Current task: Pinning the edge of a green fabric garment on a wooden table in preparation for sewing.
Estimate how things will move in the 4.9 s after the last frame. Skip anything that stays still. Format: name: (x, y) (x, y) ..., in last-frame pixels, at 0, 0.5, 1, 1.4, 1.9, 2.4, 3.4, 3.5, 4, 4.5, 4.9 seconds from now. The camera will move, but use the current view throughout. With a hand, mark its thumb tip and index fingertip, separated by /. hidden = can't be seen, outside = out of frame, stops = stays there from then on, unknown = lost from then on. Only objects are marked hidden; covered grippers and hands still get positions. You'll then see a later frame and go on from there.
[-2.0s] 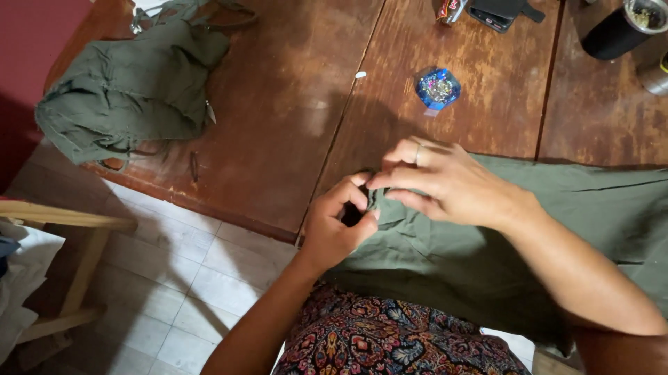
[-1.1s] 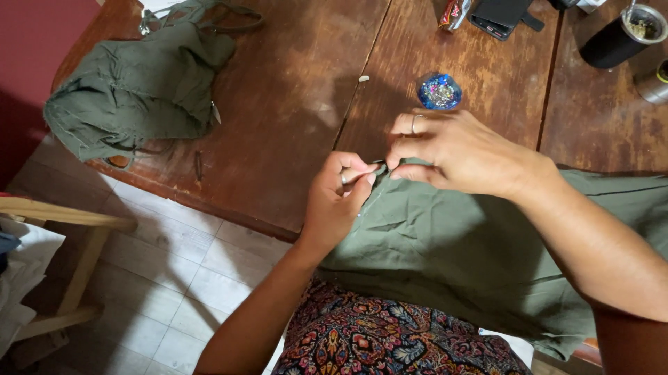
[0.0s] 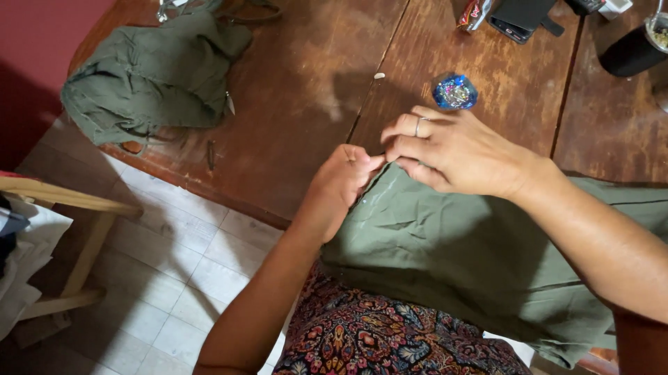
green fabric trousers: (501, 255) (510, 258) (510, 255) (511, 253) (533, 243) (527, 242) (516, 237) (517, 236) (510, 241) stops
small sewing pin: hidden hidden hidden hidden hidden hidden (384, 146) (373, 147) (363, 152) (359, 157) (355, 156)
left hand: (368, 168)/(369, 157) (392, 183)/(390, 166) (391, 199)/(354, 198) (414, 186)/(384, 171) (396, 184)/(392, 176) (390, 184)/(389, 184) (360, 165)/(356, 156) (359, 164)/(354, 154) (357, 163)/(351, 154) stops
right hand: (391, 160)/(398, 162) (410, 162)/(409, 160) (408, 165)/(409, 159) (404, 167)/(405, 159) (404, 173)/(401, 164) (463, 89)/(453, 86) (385, 144)/(389, 133) (377, 148)/(381, 141) (370, 149)/(375, 146) (362, 157)/(364, 158) (361, 157)/(360, 157)

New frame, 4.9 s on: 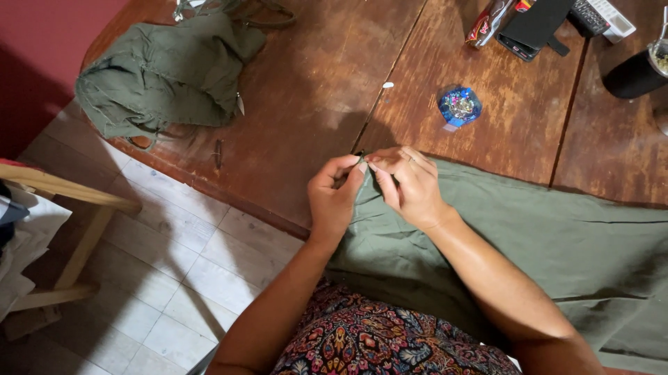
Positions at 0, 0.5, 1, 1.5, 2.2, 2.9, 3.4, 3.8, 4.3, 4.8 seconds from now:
green fabric trousers: (517, 255) (515, 254) (498, 263) stops
left hand: (362, 167)/(358, 157) (359, 167)/(357, 156) (380, 184)/(374, 166) (386, 184)/(383, 169) (380, 181)/(382, 169) (381, 190)/(375, 172) (378, 184)/(371, 173) (378, 185)/(380, 173) (379, 187)/(384, 177) (377, 190)/(386, 176)
right hand: (372, 162)/(371, 162) (369, 164)/(368, 163) (386, 173)/(391, 164) (395, 166)/(394, 161) (398, 167)/(394, 161) (399, 167)/(400, 157) (391, 171)/(393, 169) (396, 167)/(398, 161) (394, 174)/(397, 170) (401, 170)/(402, 164)

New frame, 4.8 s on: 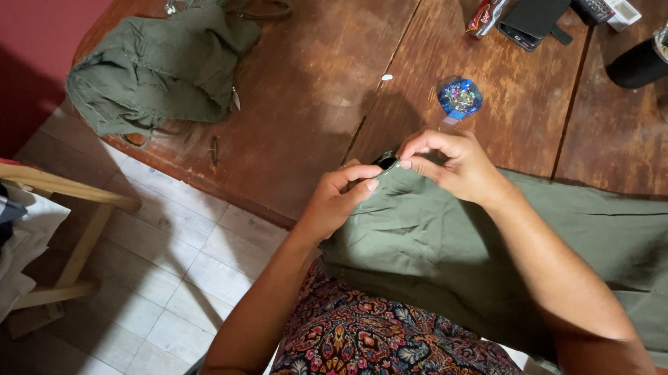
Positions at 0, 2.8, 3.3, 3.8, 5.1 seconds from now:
green fabric trousers: (501, 260) (516, 232) (485, 201) (491, 205) (548, 225)
left hand: (375, 185)/(384, 171) (352, 257)/(346, 225) (349, 247)/(352, 221) (344, 250)/(350, 223) (347, 230)/(355, 230)

